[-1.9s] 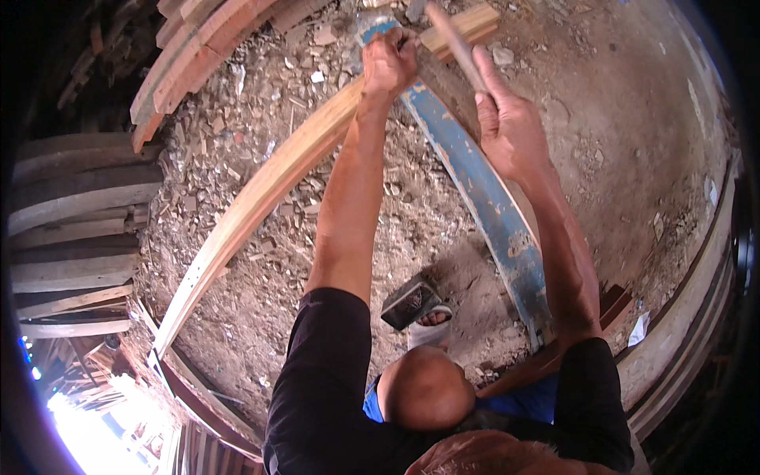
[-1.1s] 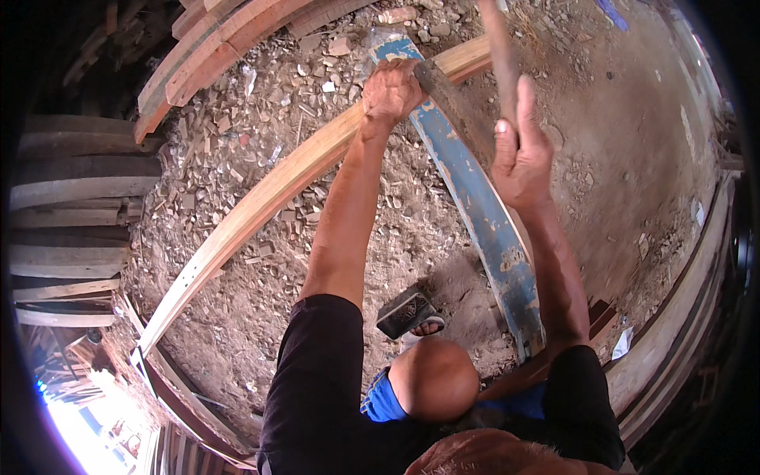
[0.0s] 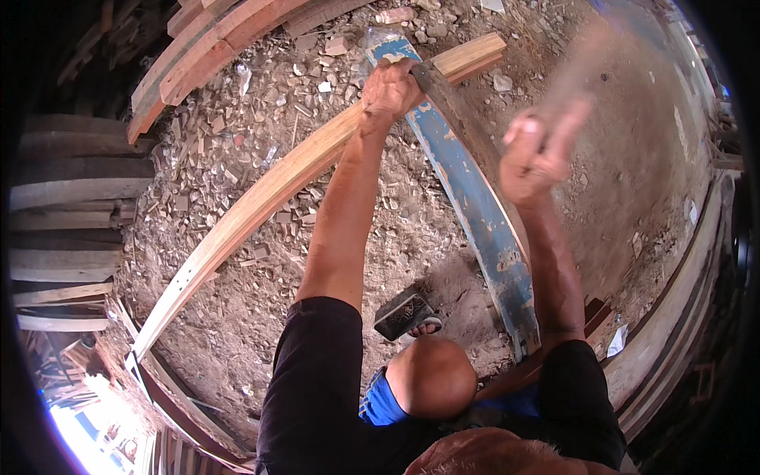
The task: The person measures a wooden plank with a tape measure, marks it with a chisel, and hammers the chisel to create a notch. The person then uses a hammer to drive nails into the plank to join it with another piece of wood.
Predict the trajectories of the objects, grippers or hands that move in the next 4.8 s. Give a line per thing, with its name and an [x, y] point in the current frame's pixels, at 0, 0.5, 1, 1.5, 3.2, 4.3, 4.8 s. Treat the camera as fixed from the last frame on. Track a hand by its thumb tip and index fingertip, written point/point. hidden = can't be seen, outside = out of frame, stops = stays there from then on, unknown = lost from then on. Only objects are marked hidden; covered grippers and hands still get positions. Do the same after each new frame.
hammer with wooden handle: [570, 78] [476, 93] [466, 89] [491, 60] [530, 64] [521, 69] [487, 111]
left hand: [417, 82]/[412, 67] [404, 79]/[404, 67] [410, 77]/[409, 63] [412, 79]/[410, 68] [412, 84]/[409, 75] [413, 71]/[412, 60] [405, 72]/[405, 66]
right hand: [536, 123]/[574, 86] [490, 135]/[497, 93] [486, 133]/[481, 93] [489, 112]/[506, 62] [509, 128]/[538, 79] [498, 127]/[516, 89] [491, 125]/[488, 108]

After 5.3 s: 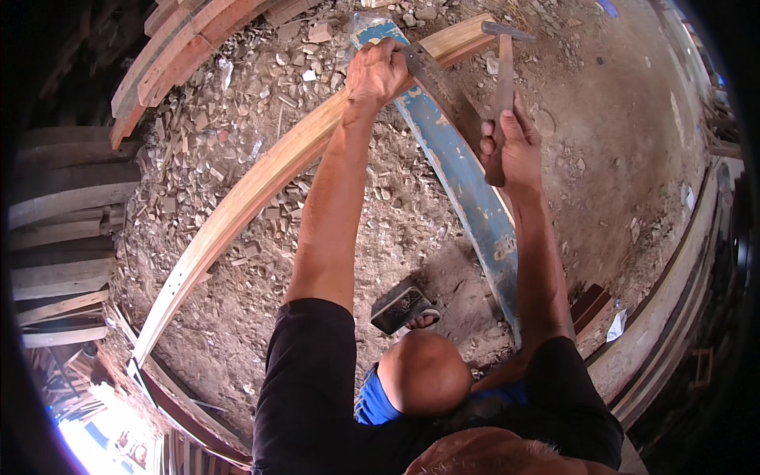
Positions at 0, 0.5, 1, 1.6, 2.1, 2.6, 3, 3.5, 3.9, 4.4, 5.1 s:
hammer with wooden handle: [505, 93] [452, 84] [460, 57] [575, 64] [465, 77] [512, 128] [569, 66] [448, 225] [437, 226] stops
thin curved grey-brown plank: [474, 137] [474, 137] [474, 137] [474, 137] [474, 137] [510, 171] [506, 152] [531, 200] [531, 198] [492, 143] [525, 178]
left hand: [394, 56]/[396, 52] [396, 57]/[398, 52] [387, 57]/[393, 53] [388, 50]/[392, 44] [386, 46]/[385, 36] [402, 60]/[408, 38] [398, 54]/[401, 43] [405, 50]/[397, 39] [401, 53]/[399, 39] [401, 58]/[403, 39] [387, 46]/[371, 52]
right hand: [504, 109]/[503, 91] [473, 117]/[484, 75] [475, 118]/[488, 72] [523, 108]/[556, 58] [484, 117]/[484, 76] [508, 183]/[520, 150] [508, 141]/[545, 101] [456, 269]/[464, 242] [473, 136]/[479, 132] [459, 124]/[469, 125] [498, 234]/[521, 221]

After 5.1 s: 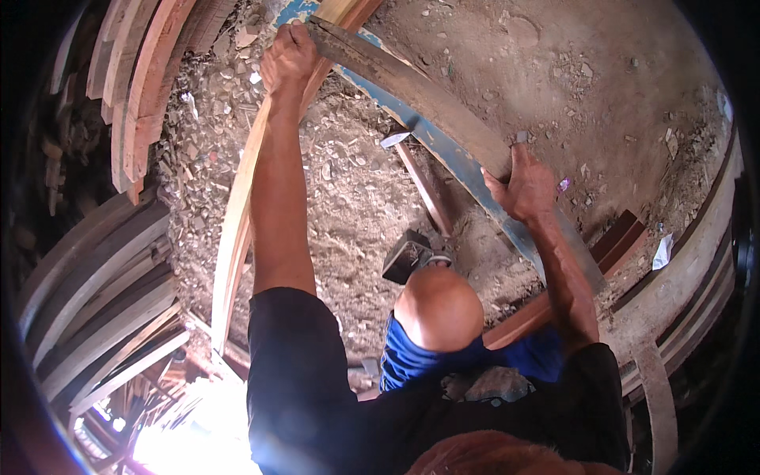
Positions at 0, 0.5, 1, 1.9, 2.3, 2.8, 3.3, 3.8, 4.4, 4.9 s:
thin curved grey-brown plank: [468, 128] [458, 128] [456, 139] [460, 149] [458, 156] [457, 164] [487, 149] [498, 150] [496, 143] [487, 140]
left hand: [300, 22]/[296, 30] [304, 32]/[305, 42] [306, 38]/[311, 54] [309, 34]/[311, 60] [302, 42]/[302, 61] [297, 54]/[296, 69] [321, 27]/[323, 41] [332, 52]/[349, 10] [332, 25]/[329, 20] [339, 24]/[330, 22]
right hand: [489, 174]/[515, 153] [493, 181]/[511, 154] [495, 187]/[510, 161] [503, 195]/[514, 162] [499, 199]/[511, 165] [491, 209]/[506, 173] [422, 129]/[453, 86] [443, 104]/[450, 96] [399, 70]/[424, 67] [365, 37]/[378, 50]

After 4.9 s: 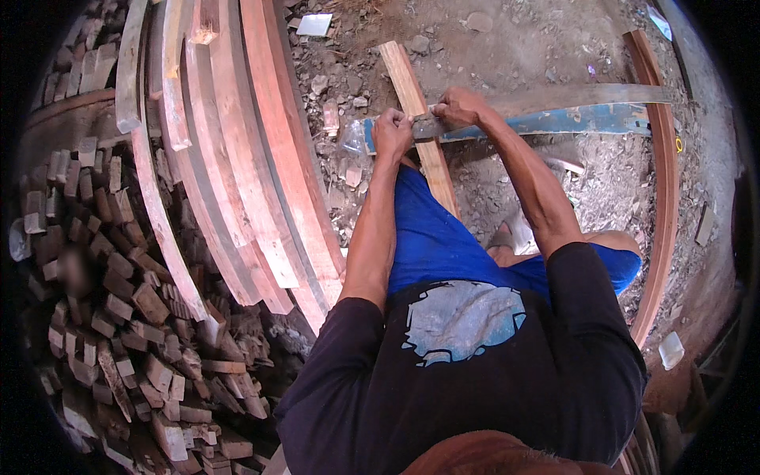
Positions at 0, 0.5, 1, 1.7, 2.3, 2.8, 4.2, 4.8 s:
left hand: [411, 118]/[403, 122] [428, 139]/[417, 112] [426, 135]/[416, 107] [425, 135]/[407, 105] [428, 135]/[412, 106] [423, 135]/[409, 108] [425, 138]/[408, 109] [413, 114]/[408, 112]
right hand: [436, 111]/[445, 112] [563, 138]/[564, 133] [561, 200]/[566, 196] [549, 195]/[549, 194] [552, 197]/[552, 195] [558, 207]/[560, 206] [546, 195]/[551, 194] [551, 191]/[555, 191]

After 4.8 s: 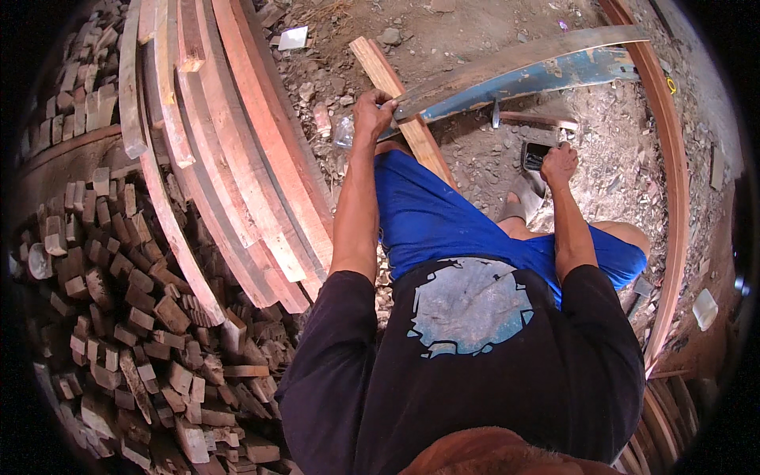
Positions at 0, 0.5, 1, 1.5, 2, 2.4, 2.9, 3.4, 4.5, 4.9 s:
left hand: [393, 102]/[388, 101] [388, 104]/[382, 102] [398, 123]/[380, 104] stops
right hand: [549, 154]/[554, 155] [549, 154]/[553, 154] [556, 159]/[559, 155] [562, 158]/[562, 156] [539, 161]/[541, 158] [535, 157]/[537, 154] [547, 158]/[550, 163] [545, 158]/[548, 155] stops

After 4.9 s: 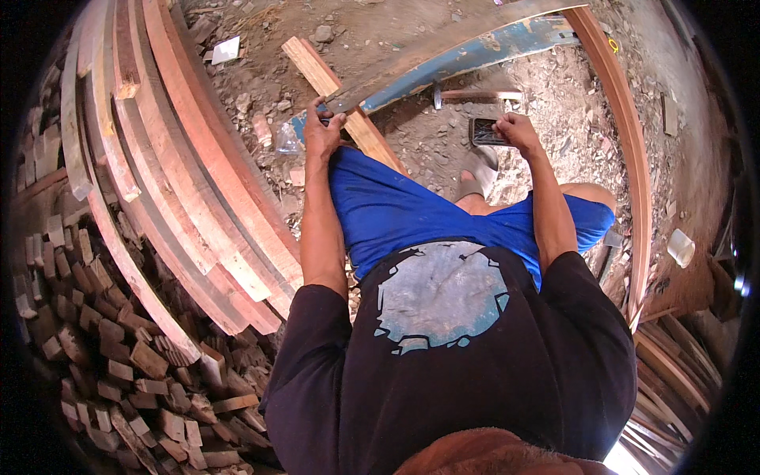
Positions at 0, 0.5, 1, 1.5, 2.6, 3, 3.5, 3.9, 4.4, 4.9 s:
right hand: [496, 123]/[494, 125] [487, 134]/[482, 127] [492, 136]/[490, 131] [500, 136]/[499, 134] [495, 142]/[493, 141] [487, 136]/[488, 139] [497, 129]/[496, 134] [507, 130]/[504, 132] [509, 138]/[508, 136] [493, 141]/[486, 135]

